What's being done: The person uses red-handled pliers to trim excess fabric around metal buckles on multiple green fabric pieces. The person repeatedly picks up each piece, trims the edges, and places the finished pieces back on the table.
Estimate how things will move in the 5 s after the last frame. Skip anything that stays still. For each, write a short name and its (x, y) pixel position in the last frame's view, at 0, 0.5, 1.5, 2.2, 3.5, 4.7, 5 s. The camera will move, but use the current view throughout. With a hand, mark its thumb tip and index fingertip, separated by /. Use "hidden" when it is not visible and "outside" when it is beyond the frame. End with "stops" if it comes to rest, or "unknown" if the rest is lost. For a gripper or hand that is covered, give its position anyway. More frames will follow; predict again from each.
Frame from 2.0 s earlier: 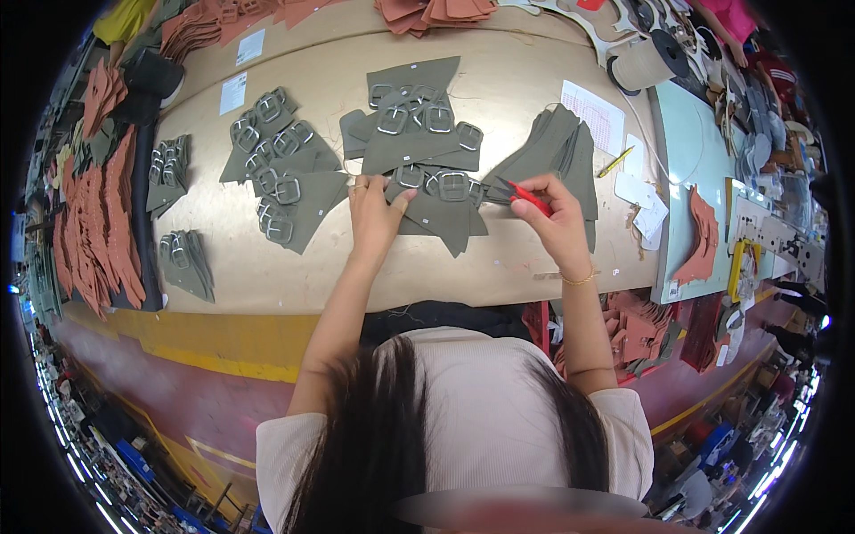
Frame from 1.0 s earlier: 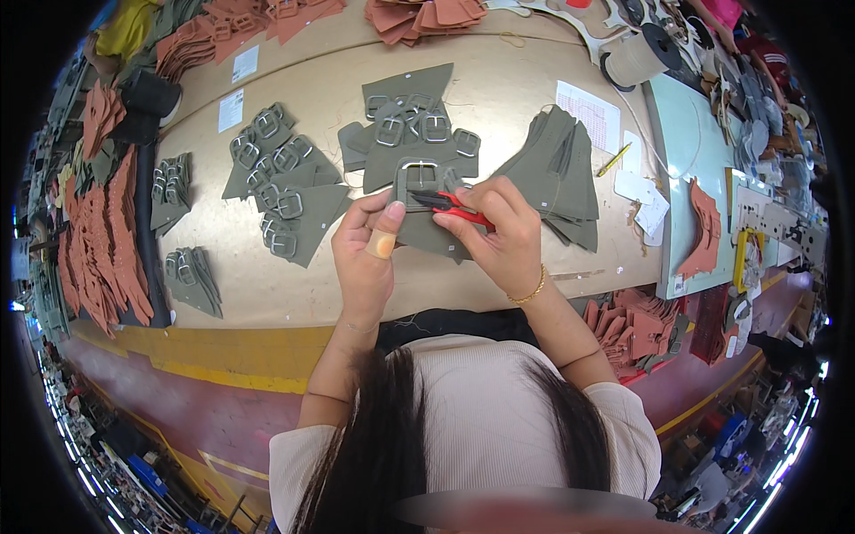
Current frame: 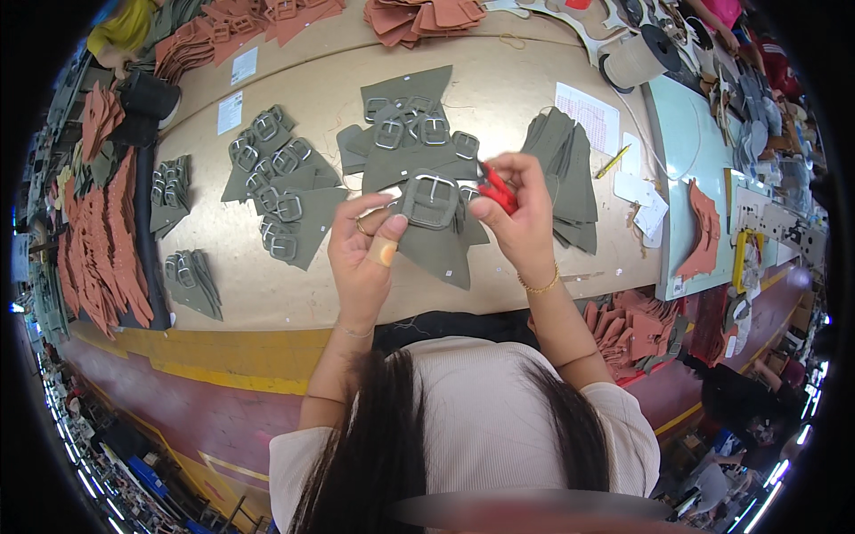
red-handled thread snips: (496, 187) (523, 167) (490, 219) (482, 231) (474, 222) (518, 167) (499, 190)
green fabric piece with two buckles: (433, 227) (449, 207) (400, 207) (407, 211) (380, 209) (447, 215) (417, 222)
left hand: (399, 219)/(394, 204) (352, 204)/(358, 185) (426, 247)/(428, 191) (417, 244)/(410, 180) (432, 223)/(395, 168) (371, 249)/(419, 198) (405, 203)/(419, 189)
right hand: (469, 194)/(484, 177) (486, 170)/(486, 181) (469, 235)/(491, 202) (460, 249)/(486, 214) (464, 232)/(483, 210) (482, 179)/(488, 191) (479, 206)/(489, 180)

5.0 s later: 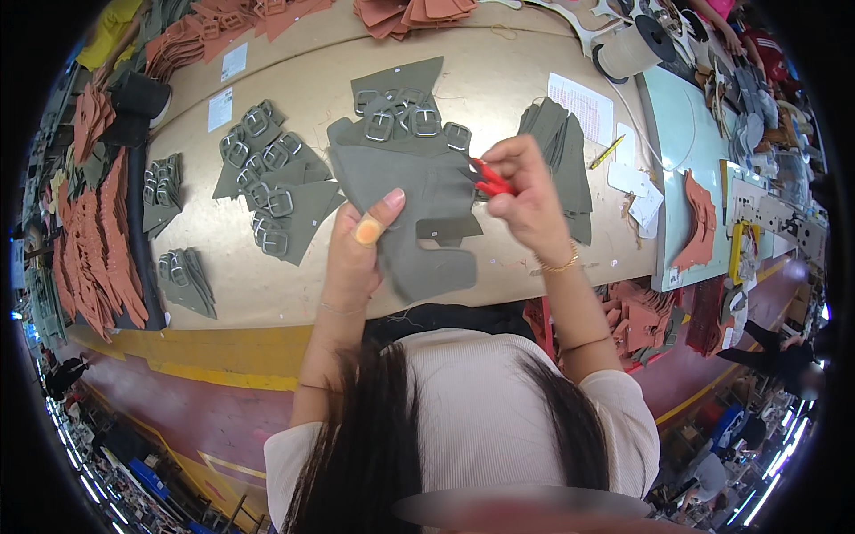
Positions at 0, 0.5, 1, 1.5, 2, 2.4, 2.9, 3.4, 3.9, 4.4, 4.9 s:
red-handled thread snips: (490, 180) (491, 219) (506, 213) (515, 188) (500, 153) (483, 239) (476, 251) (487, 248) (482, 251) (495, 229) (483, 189)
green fabric piece with two buckles: (407, 214) (399, 249) (418, 241) (407, 233) (420, 199) (407, 239) (417, 257) (425, 265) (421, 249) (380, 233) (302, 217)
left hand: (395, 195)/(409, 181) (400, 224)/(417, 214) (405, 217)/(419, 210) (388, 204)/(405, 200) (407, 201)/(431, 197) (427, 207)/(435, 212) (454, 215)/(456, 202) (464, 223)/(441, 216) (462, 211)/(453, 199) (402, 215)/(403, 201) (346, 249)/(325, 230)
right hand: (470, 197)/(481, 170) (488, 250)/(491, 210) (497, 242)/(506, 207) (494, 211)/(504, 182) (477, 158)/(486, 163) (487, 266)/(490, 227) (474, 286)/(475, 239) (478, 273)/(489, 242) (474, 273)/(488, 242) (480, 246)/(493, 221) (482, 191)/(484, 183)

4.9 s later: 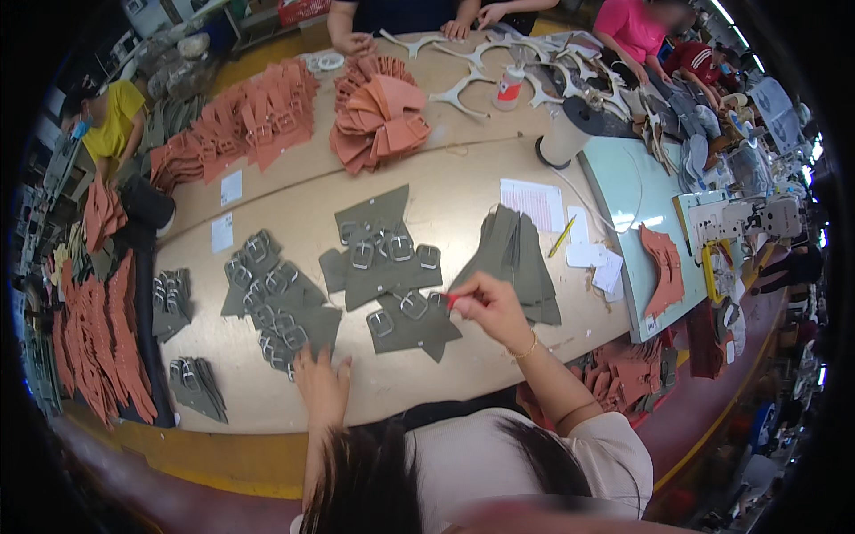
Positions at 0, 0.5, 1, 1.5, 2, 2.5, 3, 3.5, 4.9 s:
red-handled thread snips: (453, 299) (473, 300) (476, 290) (444, 316) (433, 319) (434, 320) (437, 318) (439, 318) (491, 274)
green fabric piece with two buckles: (412, 328) (412, 328) (412, 327) (405, 329) (405, 330) (408, 331) (410, 330) (415, 326) (434, 312)
left hand: (345, 363)/(325, 346) (390, 334)/(369, 314) (388, 333)/(367, 311) (394, 332)/(381, 302) (400, 335)/(386, 304) (402, 336)/(390, 305) (406, 334)/(392, 303) stops
right hand: (452, 302)/(453, 294) (480, 291)/(465, 294) (482, 289)/(470, 286) (434, 328)/(438, 306) (427, 330)/(433, 309) (428, 331)/(433, 309) (432, 327)/(436, 306) (431, 325)/(436, 308) (466, 279)/(470, 288)

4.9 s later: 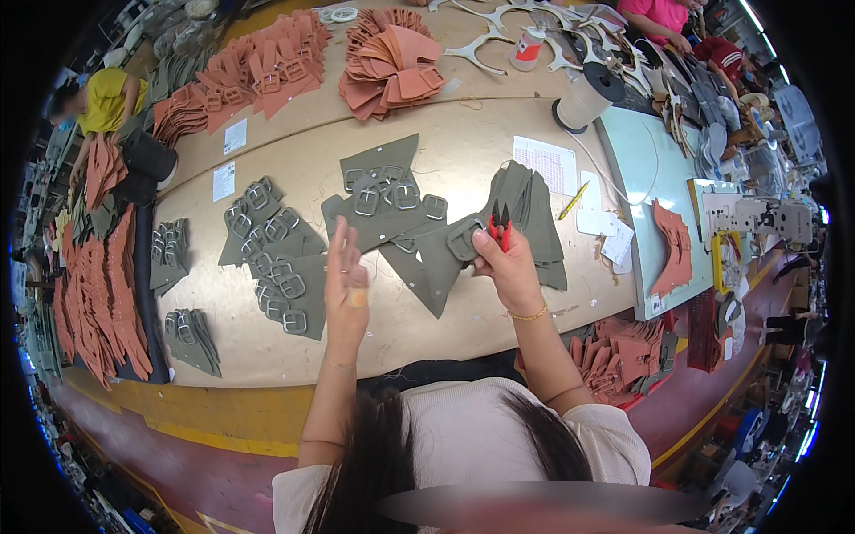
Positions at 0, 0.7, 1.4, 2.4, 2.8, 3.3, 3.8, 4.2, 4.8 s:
red-handled thread snips: (500, 227) (483, 235) (452, 273) (453, 266) (456, 293) (474, 247) (481, 275) (473, 287) (477, 267)
green fabric piece with two buckles: (438, 259) (395, 272) (387, 261) (402, 257) (413, 307) (416, 278) (406, 291) (404, 299) (395, 266)
left hand: (403, 280)/(400, 254) (401, 272)/(406, 250) (423, 277)/(402, 249) (418, 272)/(398, 244) (389, 287)/(415, 288) (412, 270)/(417, 251) (402, 268)/(412, 265) (400, 266)/(415, 272) (368, 218)/(412, 222)
right hand: (474, 230)/(477, 240) (479, 241)/(472, 221) (442, 282)/(456, 256) (441, 275)/(452, 251) (450, 302)/(448, 281) (455, 259)/(458, 260) (476, 300)/(467, 266) (470, 309)/(460, 280) (474, 291)/(466, 252)

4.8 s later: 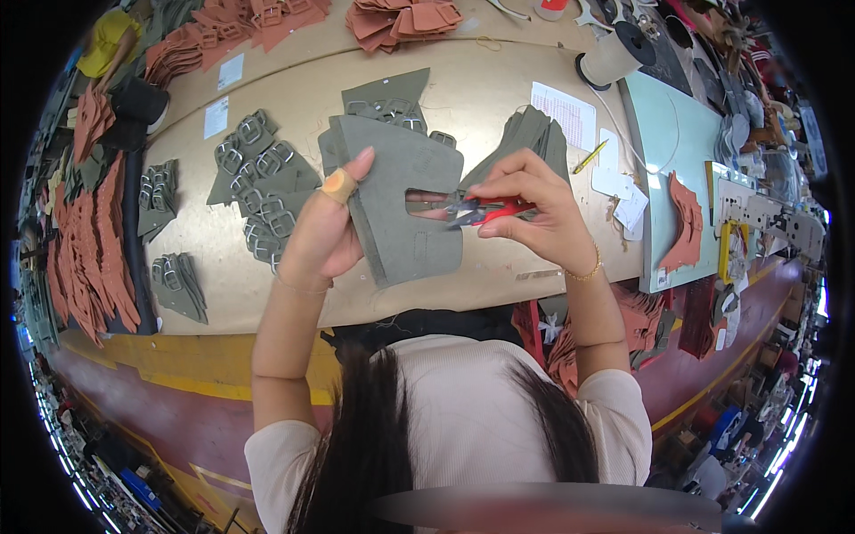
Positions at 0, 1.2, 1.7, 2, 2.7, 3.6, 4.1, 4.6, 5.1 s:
red-handled thread snips: (489, 210) (461, 242) (527, 183) (508, 165) (507, 173) (437, 180) (436, 183) (482, 160) (481, 153)
green fabric piece with two buckles: (397, 198) (409, 224) (255, 193) (289, 231) stops
green fabric piece with two buckles: (385, 148) (385, 148) (385, 148) (385, 148) (394, 155) (400, 185) (401, 184) (423, 195) (424, 195)
left hand: (368, 145)/(418, 154) (431, 158)/(450, 188) (253, 162)/(280, 165) (341, 250)/(305, 224) (382, 153)/(368, 147) (372, 170)/(389, 172) (383, 175)/(388, 183) (402, 195)/(410, 181) (407, 192)/(399, 182)
right hand: (482, 236)/(478, 192) (474, 261)/(452, 232) (514, 207)/(508, 166) (506, 178)/(501, 150) (498, 182)/(499, 160) (421, 190)/(438, 162) (420, 191)/(436, 165) (445, 175)/(462, 145) (452, 163)/(458, 174)

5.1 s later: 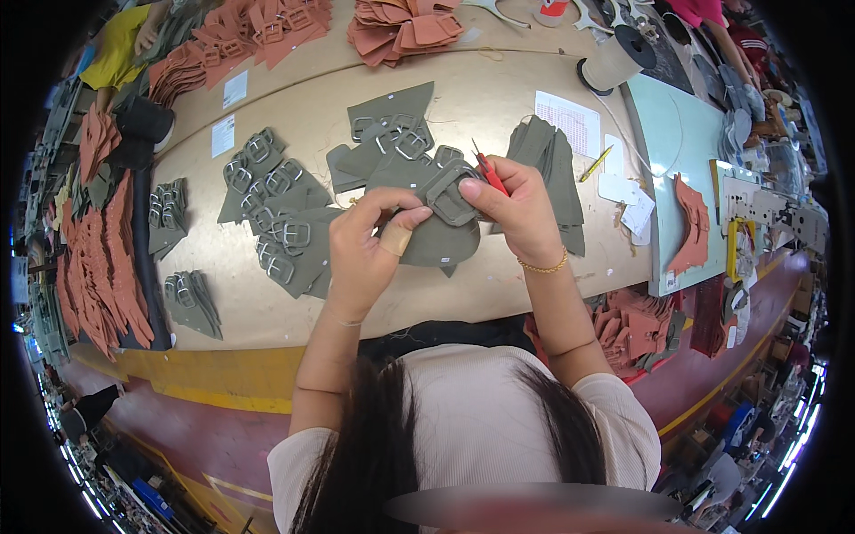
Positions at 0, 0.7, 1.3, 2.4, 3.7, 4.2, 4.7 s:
red-handled thread snips: (489, 171) (507, 140) (454, 210) (455, 206) (514, 191) (494, 243) (523, 195)
green fabric piece with two buckles: (434, 214) (395, 182) (371, 192) (372, 193) (434, 264) (427, 296) (424, 247)
left hand: (418, 212)/(410, 202) (399, 190)/(426, 180) (380, 181)/(403, 165) (402, 193)/(411, 164) (424, 217)/(445, 246) (430, 236)/(435, 267) (399, 180)/(435, 206)
right hand: (461, 183)/(466, 192) (503, 156)/(497, 144) (441, 220)/(457, 200) (438, 212)/(457, 196) (496, 216)/(501, 186) (497, 274)/(489, 238) (508, 228)/(504, 187)

